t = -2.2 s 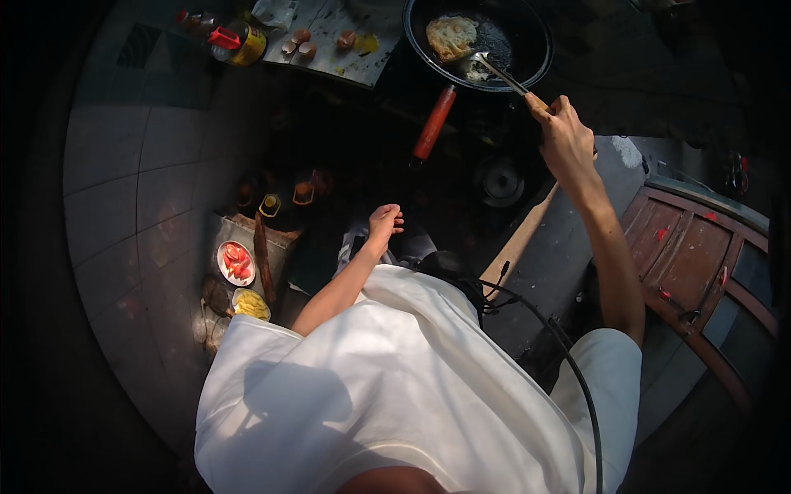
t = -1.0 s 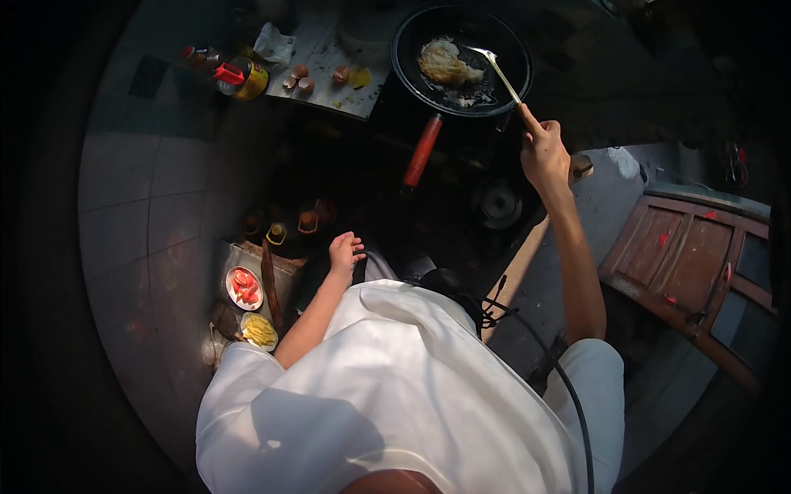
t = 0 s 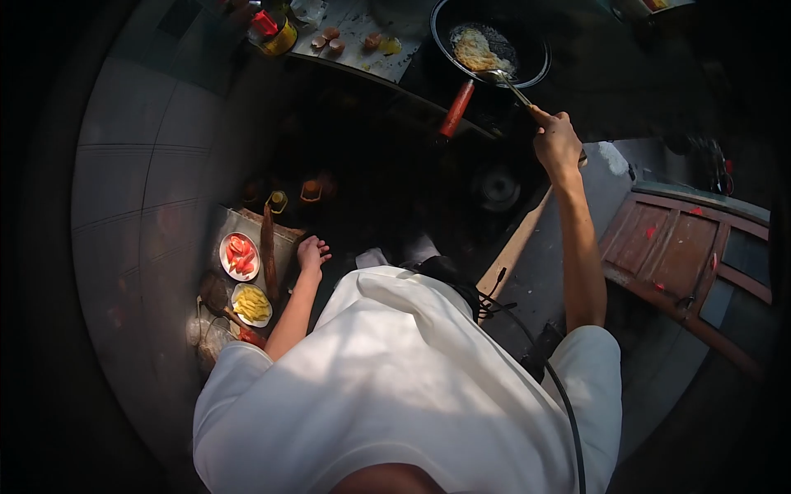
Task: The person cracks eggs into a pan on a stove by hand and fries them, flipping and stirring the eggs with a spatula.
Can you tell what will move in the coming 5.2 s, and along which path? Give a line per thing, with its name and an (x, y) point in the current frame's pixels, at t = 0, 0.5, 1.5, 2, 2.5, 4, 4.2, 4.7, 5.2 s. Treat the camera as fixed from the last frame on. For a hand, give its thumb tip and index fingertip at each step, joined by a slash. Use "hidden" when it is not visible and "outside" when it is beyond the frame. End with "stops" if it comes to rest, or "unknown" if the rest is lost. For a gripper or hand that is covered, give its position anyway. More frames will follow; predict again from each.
metal spatula with wooden handle: (519, 94) (549, 78) (550, 83) (548, 71) (542, 66) (541, 61) (536, 58) (537, 71) (537, 76)
fried egg: (476, 52) (494, 45) (507, 43) (504, 42) (499, 38) (504, 41) (502, 40) (499, 44) (487, 34)
left hand: (314, 238)/(316, 236) (338, 253)/(339, 250) (362, 241)/(360, 239) (361, 239)/(359, 236) (370, 234)/(367, 232) (377, 230)/(374, 227) (372, 233)/(369, 230) (351, 200)/(348, 198) (400, 188)/(400, 188)
right hand: (545, 130)/(536, 110) (577, 119)/(568, 100) (578, 106)/(565, 92) (578, 98)/(568, 88) (566, 93)/(557, 78) (560, 97)/(554, 79) (553, 89)/(547, 71) (560, 110)/(552, 90) (550, 120)/(550, 101)

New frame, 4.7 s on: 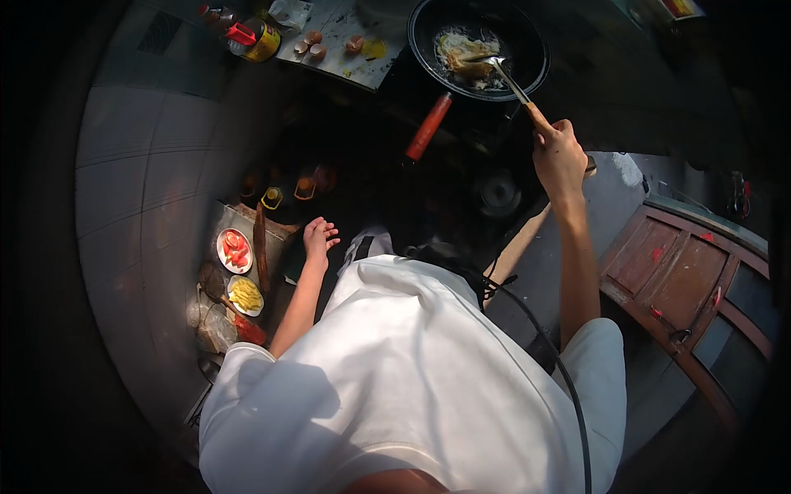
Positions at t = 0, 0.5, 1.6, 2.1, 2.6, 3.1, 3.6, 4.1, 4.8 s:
metal spatula with wooden handle: (513, 86) (509, 94) (498, 83) (509, 102) (502, 92) (488, 77) (504, 88) (501, 81) (509, 97)
fried egg: (467, 56) (452, 46) (467, 46) (466, 49) (464, 49) (467, 60) (470, 57) stops
left hand: (323, 219)/(323, 216) (370, 210)/(371, 208) (374, 214)/(375, 213) (368, 218)/(370, 217) (362, 219)/(363, 218) (357, 211)/(357, 210) stops
right hand: (539, 134)/(530, 110) (521, 149)/(525, 125) (516, 129)/(511, 107) (522, 150)/(522, 129) (525, 140)/(522, 120) (513, 127)/(508, 106) (527, 134)/(524, 114) (522, 129)/(518, 107) (532, 145)/(529, 126)

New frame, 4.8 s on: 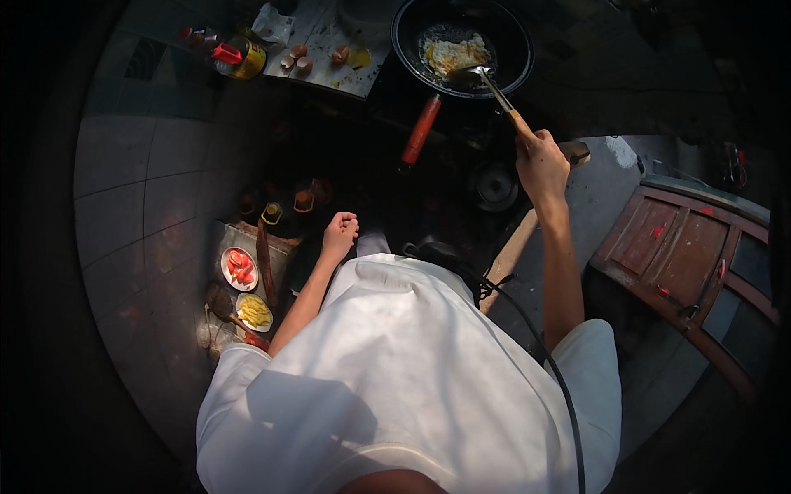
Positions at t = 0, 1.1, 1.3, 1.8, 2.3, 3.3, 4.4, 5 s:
metal spatula with wooden handle: (497, 95) (530, 83) (534, 84) (506, 87) (471, 76) (486, 79) (470, 75) (510, 76)
fried egg: (456, 56) (456, 62) (456, 62) (446, 55) (424, 36) (431, 37) (421, 38) (436, 49)
right hand: (523, 140)/(520, 122) (559, 109)/(558, 103) (560, 103)/(562, 99) (540, 103)/(533, 101) (499, 95)/(490, 94) (518, 108)/(508, 106) (494, 96)/(487, 95) (538, 107)/(532, 103)

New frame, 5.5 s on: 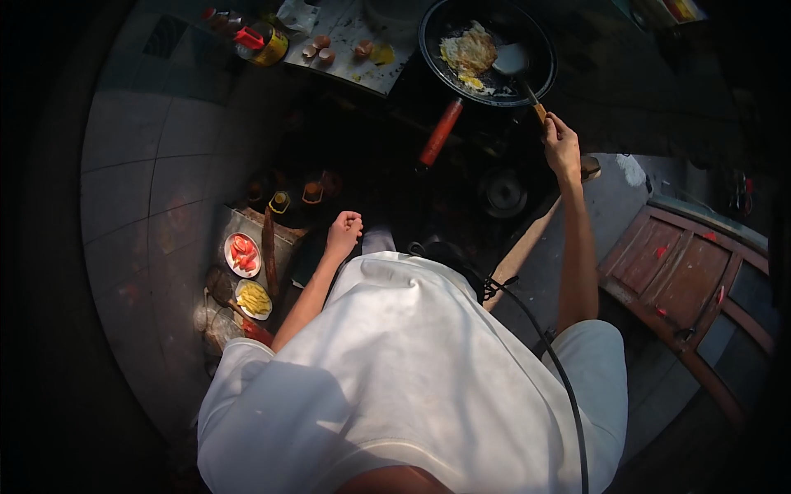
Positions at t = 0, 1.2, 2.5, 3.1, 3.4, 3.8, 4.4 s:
metal spatula with wooden handle: (529, 93) (532, 86) (534, 90) (522, 95) (490, 82) (534, 90) (492, 79)
fried egg: (470, 51) (470, 51) (470, 51) (472, 60) (452, 40) (483, 50) (448, 44)
right hand: (547, 120)/(548, 115) (552, 121)/(548, 114) (561, 118)/(556, 113) (551, 117)/(546, 113) (522, 108)/(514, 104) (561, 124)/(553, 119) (526, 123)/(523, 100)

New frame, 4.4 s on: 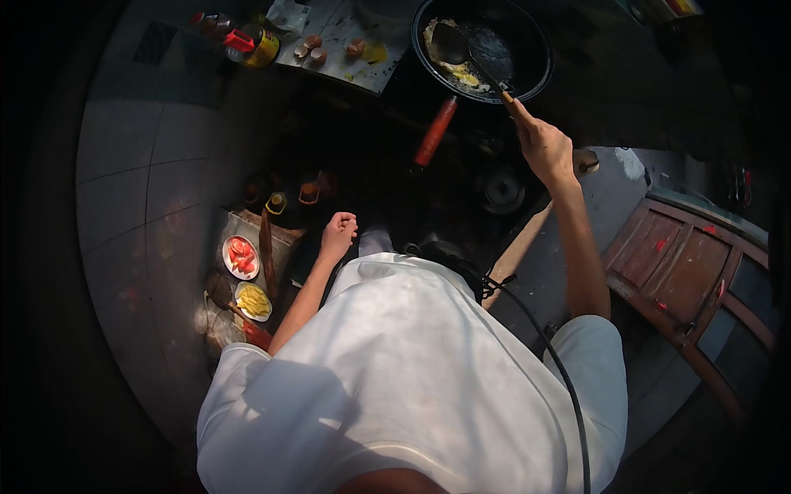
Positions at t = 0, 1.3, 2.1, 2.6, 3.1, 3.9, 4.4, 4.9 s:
metal spatula with wooden handle: (487, 77) (500, 88) (520, 78) (527, 85) (480, 74) (516, 83) (511, 68) (503, 82)
fried egg: (440, 43) (446, 36) (460, 38) (460, 38) (457, 27) (490, 36) (459, 31) (459, 46)
left hand: (353, 220)/(354, 218) (358, 214)/(359, 212) (372, 198)/(373, 196) (437, 154)/(418, 136) (436, 153)/(420, 128) stops
right hand: (523, 122)/(520, 98) (541, 120)/(530, 115) (531, 101)/(528, 103) (526, 115)/(525, 110) (497, 94)/(487, 92) (520, 119)/(521, 104) (530, 117)/(526, 90) (545, 139)/(530, 106)

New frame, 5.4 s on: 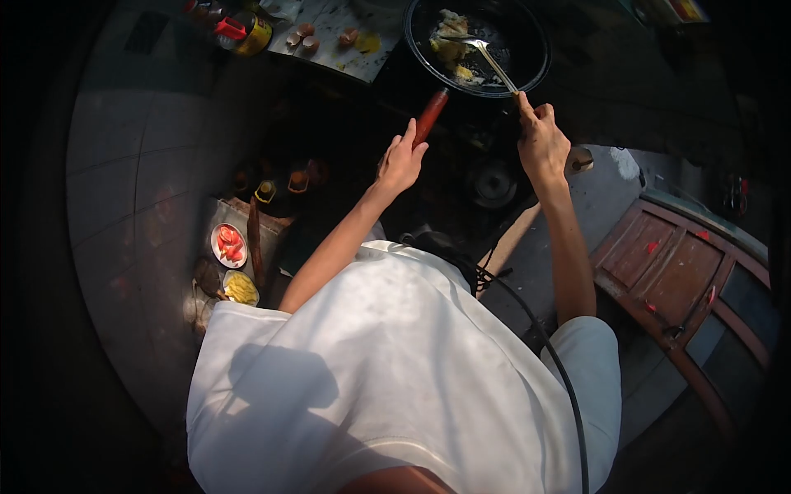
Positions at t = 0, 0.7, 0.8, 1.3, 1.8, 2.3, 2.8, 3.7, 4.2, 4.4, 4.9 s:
metal spatula with wooden handle: (499, 72) (500, 84) (518, 83) (505, 81) (498, 87) (533, 77) (486, 77) (489, 56) (496, 70) (485, 59) (495, 58)
fried egg: (450, 38) (449, 40) (454, 41) (444, 45) (438, 41) (460, 44) (441, 20) (451, 26) (445, 26) (434, 14) (434, 27)
right hand: (532, 130)/(520, 96) (538, 135)/(528, 108) (542, 130)/(539, 106) (526, 108)/(524, 98) (533, 124)/(522, 112) (548, 110)/(554, 96) (505, 99)/(498, 93) (526, 109)/(526, 84) (520, 95)/(517, 87) (512, 85)/(509, 77) (520, 96)/(518, 72)

